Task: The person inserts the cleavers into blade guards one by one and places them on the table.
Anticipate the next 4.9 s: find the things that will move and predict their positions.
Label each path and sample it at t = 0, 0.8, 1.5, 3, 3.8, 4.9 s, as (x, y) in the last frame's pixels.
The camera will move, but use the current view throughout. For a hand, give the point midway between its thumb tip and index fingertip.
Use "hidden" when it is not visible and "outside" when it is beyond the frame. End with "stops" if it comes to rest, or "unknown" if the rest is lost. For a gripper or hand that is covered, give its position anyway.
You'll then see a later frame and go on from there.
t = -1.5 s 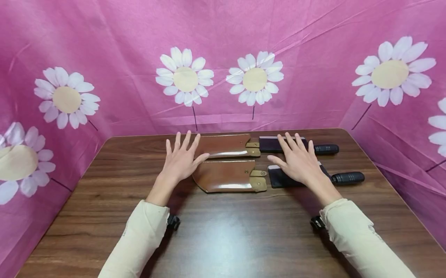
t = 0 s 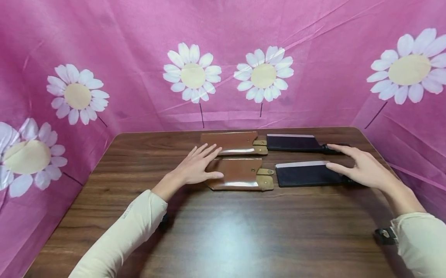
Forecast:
brown leather blade guard with curved end: (236, 175) (236, 175) (236, 174) (233, 166) (227, 158) (225, 155)
wide black cleaver: (318, 175) (318, 175) (318, 175) (319, 174) (322, 165) (307, 157)
left hand: (226, 162) (231, 172) (231, 177) (226, 168) (221, 162) (220, 160)
right hand: (335, 156) (344, 171) (350, 180) (351, 180) (356, 172) (339, 166)

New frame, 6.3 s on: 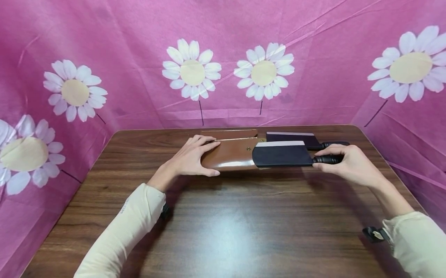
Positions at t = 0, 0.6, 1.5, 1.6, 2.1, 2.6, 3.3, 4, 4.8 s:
wide black cleaver: (292, 155) (280, 154) (273, 153) (272, 153) (269, 153) stops
left hand: (223, 157) (223, 158) (224, 156) (225, 156) (226, 155) (226, 154) (227, 154) (230, 155) (232, 156)
right hand: (321, 161) (308, 160) (298, 159) (297, 158) (293, 158) (287, 157) (283, 157) stops

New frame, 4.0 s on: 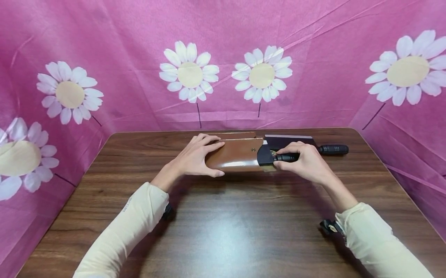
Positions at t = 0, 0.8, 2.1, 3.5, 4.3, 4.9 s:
brown leather blade guard with curved end: (232, 154) (234, 155) (236, 167) hidden (236, 175) (236, 175)
wide black cleaver: (266, 156) (265, 156) (266, 169) (265, 176) stops
left hand: (228, 159) (230, 159) (232, 171) unknown
right hand: (280, 159) (280, 160) (280, 173) (279, 179) (293, 163) (308, 147)

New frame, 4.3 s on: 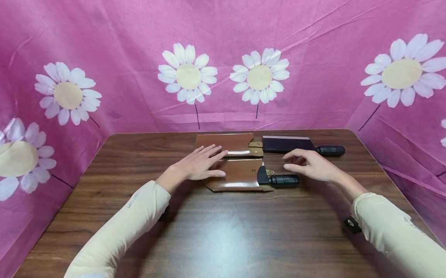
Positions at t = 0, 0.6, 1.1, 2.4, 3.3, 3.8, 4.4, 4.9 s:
left hand: (230, 163) (234, 146) (232, 144) (231, 146) (228, 143) (228, 143) stops
right hand: (290, 164) (305, 148) (314, 145) (324, 150) (325, 150) (325, 148) (326, 147) (330, 144)

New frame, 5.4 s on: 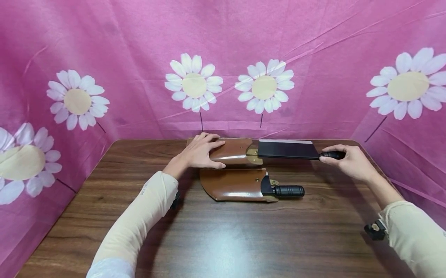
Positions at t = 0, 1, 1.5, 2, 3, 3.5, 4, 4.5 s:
narrow black cleaver: (298, 150) (287, 151) (284, 152) (279, 152) (272, 152) (270, 152) stops
right hand: (329, 156) (317, 156) (313, 156) (309, 157) (300, 156) (297, 157) (292, 156) (290, 156)

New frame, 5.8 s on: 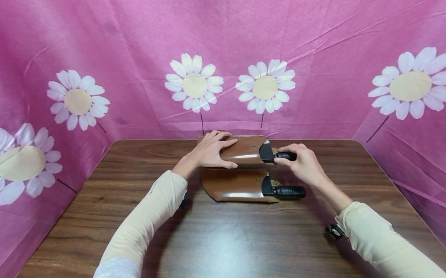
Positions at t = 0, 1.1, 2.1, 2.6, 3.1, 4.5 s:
left hand: (241, 153) (243, 150) (249, 150) stops
right hand: (282, 156) (275, 154) (271, 155) (271, 156) (272, 154) (269, 158)

